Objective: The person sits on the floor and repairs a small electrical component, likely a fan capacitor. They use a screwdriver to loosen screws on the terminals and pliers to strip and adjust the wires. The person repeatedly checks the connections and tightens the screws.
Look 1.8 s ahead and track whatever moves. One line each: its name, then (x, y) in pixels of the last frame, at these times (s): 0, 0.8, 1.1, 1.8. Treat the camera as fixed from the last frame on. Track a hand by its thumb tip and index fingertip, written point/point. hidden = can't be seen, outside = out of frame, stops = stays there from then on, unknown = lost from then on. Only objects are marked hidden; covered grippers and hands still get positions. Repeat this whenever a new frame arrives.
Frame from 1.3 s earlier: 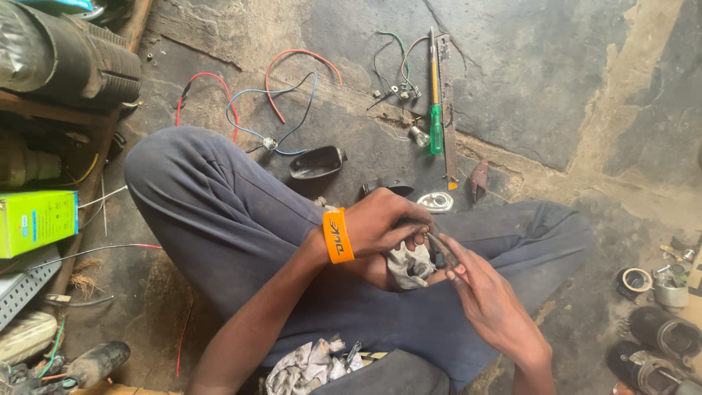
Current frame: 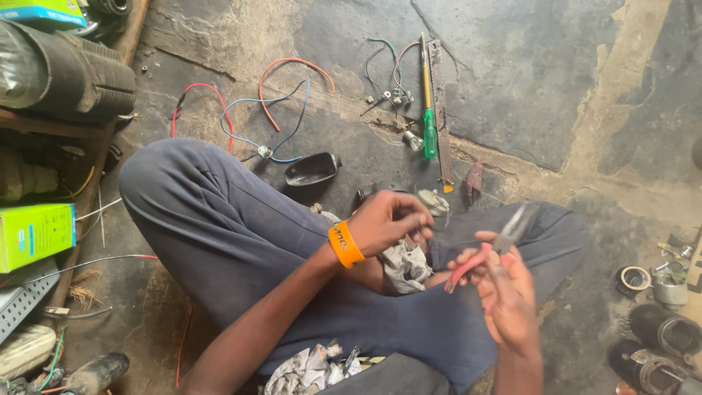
red-handled pliers: (494, 248) (455, 249) (463, 267) (455, 239)
thin green wire: (441, 227) (452, 239) (476, 237) (434, 248)
left hand: (427, 223)/(431, 226) (427, 263)/(431, 251) (424, 271)/(422, 275) (425, 255)/(432, 256)
right hand: (492, 254)/(481, 239) (448, 266)/(450, 259) (450, 274)/(451, 259) (439, 250)/(433, 246)

